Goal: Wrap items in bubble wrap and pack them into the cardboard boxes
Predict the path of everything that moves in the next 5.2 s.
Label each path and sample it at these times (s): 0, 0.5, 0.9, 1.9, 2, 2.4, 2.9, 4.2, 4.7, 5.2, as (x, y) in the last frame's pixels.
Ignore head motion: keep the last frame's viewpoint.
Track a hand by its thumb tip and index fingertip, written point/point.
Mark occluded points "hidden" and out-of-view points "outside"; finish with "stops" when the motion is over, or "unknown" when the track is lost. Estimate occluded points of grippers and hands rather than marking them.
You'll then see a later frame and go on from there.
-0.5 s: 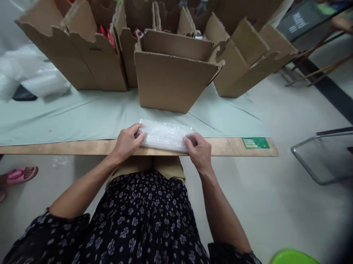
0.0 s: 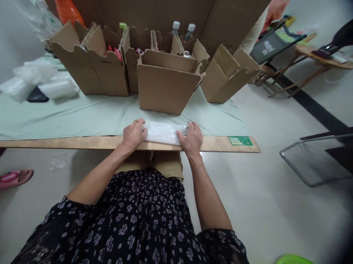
bubble wrap sheet: (163, 133) (162, 133) (150, 138) (150, 129) (151, 130) (151, 128) (150, 125) (238, 72) (243, 85) (206, 52)
left hand: (143, 129)/(143, 124) (143, 134)/(139, 123) (144, 153)/(131, 136) (143, 141)/(146, 141) (144, 139)/(145, 140) (147, 139)/(146, 130) (143, 126)/(142, 122) (187, 49)/(194, 49) (185, 79)/(189, 85) (175, 73)/(184, 80)
right hand: (178, 131)/(184, 125) (184, 127)/(184, 124) (159, 117)/(154, 108) (163, 142)/(160, 135) (167, 142)/(165, 131) (161, 140)/(156, 137) (157, 133)/(155, 125) (252, 78)/(252, 74) (258, 87)/(256, 85) (214, 49)/(215, 51)

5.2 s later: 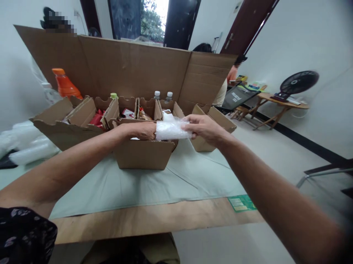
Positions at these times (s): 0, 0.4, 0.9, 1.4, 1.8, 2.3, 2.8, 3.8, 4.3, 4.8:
bubble wrap sheet: (173, 130) (167, 132) (161, 135) (164, 136) (164, 138) (170, 132) (174, 92) (234, 173) (236, 174) (222, 171)
cardboard box with white package: (145, 148) (145, 148) (145, 148) (145, 148) (141, 147) (133, 148) (123, 122) (208, 174) (212, 168) (205, 148)
left hand: (151, 136)/(162, 142) (152, 137)/(160, 139) (151, 136)/(159, 139) (126, 130)/(133, 124) (123, 151)/(122, 141) (105, 156)/(105, 148) (86, 145)/(91, 135) (177, 160)/(180, 149) (179, 151)/(178, 142) (192, 171)/(188, 157)
right hand: (181, 126)/(183, 125) (167, 131)/(166, 130) (166, 138)/(164, 136) (181, 129)/(179, 129) (161, 154)/(164, 141) (166, 158)/(169, 147) (176, 135)/(176, 125) (223, 195)/(228, 187) unknown

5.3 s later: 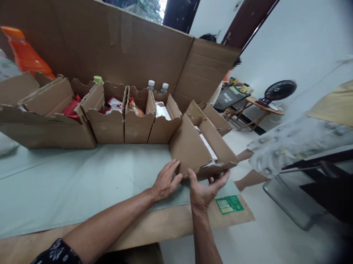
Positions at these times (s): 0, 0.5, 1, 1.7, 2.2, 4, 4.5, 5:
cardboard box with white package: (201, 145) (190, 129) (187, 121) stops
cardboard box with white package: (164, 119) (164, 119) (164, 119) (177, 149) (185, 192) (128, 140) stops
bubble wrap strip: outside outside outside outside outside outside (73, 195) (97, 197)
left hand: (179, 175)/(179, 162) (176, 179)/(180, 162) (176, 180)/(182, 168) (145, 180)/(141, 161) (139, 204)/(141, 174) outside (46, 198)/(64, 185) (98, 211)/(82, 165)
right hand: (189, 170)/(227, 169) (181, 147)/(199, 139) (180, 150)/(185, 140) (191, 177)/(185, 173) (203, 229)/(209, 208) unknown

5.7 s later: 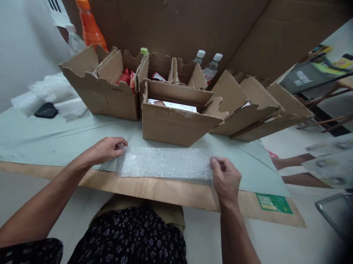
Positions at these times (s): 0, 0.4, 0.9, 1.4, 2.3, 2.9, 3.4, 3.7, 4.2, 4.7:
bubble wrap strip: (167, 163) (171, 162) (177, 165) (162, 176) (96, 161) (114, 161) (126, 170) (127, 168) (125, 163) (123, 161)
left hand: (123, 151)/(126, 148) (154, 178)/(158, 157) (143, 166)/(145, 151) (112, 149)/(113, 141) (107, 175)/(112, 166) (128, 197)/(127, 180) (126, 186)/(128, 178) (129, 191)/(129, 179) (126, 182)/(129, 169) (115, 169)/(115, 161)
right hand: (214, 159)/(213, 159) (158, 169)/(158, 151) (216, 165)/(215, 155) (197, 182)/(195, 168) (133, 173)/(132, 154) (144, 183)/(135, 185) (150, 187)/(143, 179) (145, 185)/(137, 182) (143, 175)/(136, 171) (140, 165)/(135, 159)

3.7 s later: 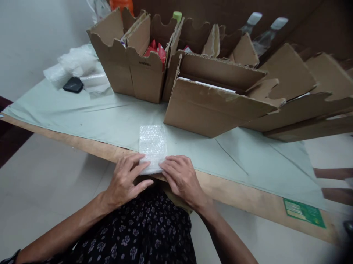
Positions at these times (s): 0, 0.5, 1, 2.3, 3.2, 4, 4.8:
cardboard box with white package: (215, 99) (215, 99) (215, 99) (217, 97) (220, 102) (312, 152) hidden
bubble wrap strip: (153, 150) (152, 146) (148, 144) (253, 95) (257, 96) outside outside
left hand: (149, 172)/(150, 161) (147, 164)/(151, 152) (138, 150)/(136, 142) (185, 121)/(174, 92) (183, 110)/(177, 92) (178, 132)/(180, 117) unknown
right hand: (165, 169)/(157, 165) (163, 160)/(157, 154) (160, 149)/(155, 143) (258, 98)/(251, 102) (260, 123)/(263, 104) (350, 186)/(332, 155) unknown

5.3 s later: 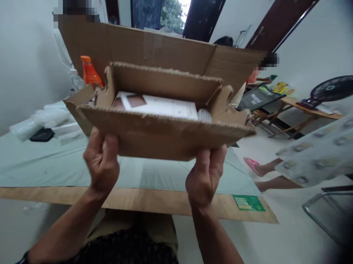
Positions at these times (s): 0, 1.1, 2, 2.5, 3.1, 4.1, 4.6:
cardboard box with white package: (163, 117) (195, 151) (187, 125) (181, 113) stops
bubble wrap strip: (204, 116) (209, 166) hidden hidden hidden hidden hidden
cardboard box with orange snack packet: (165, 106) (165, 106) (165, 106) (165, 106) (164, 123) (171, 137) (176, 134)
left hand: (116, 138)/(117, 124) (160, 156)/(153, 142) (169, 175)/(173, 166) (169, 174)/(174, 169) (149, 149)/(148, 142) (140, 151)/(135, 135) (69, 133)/(73, 130)

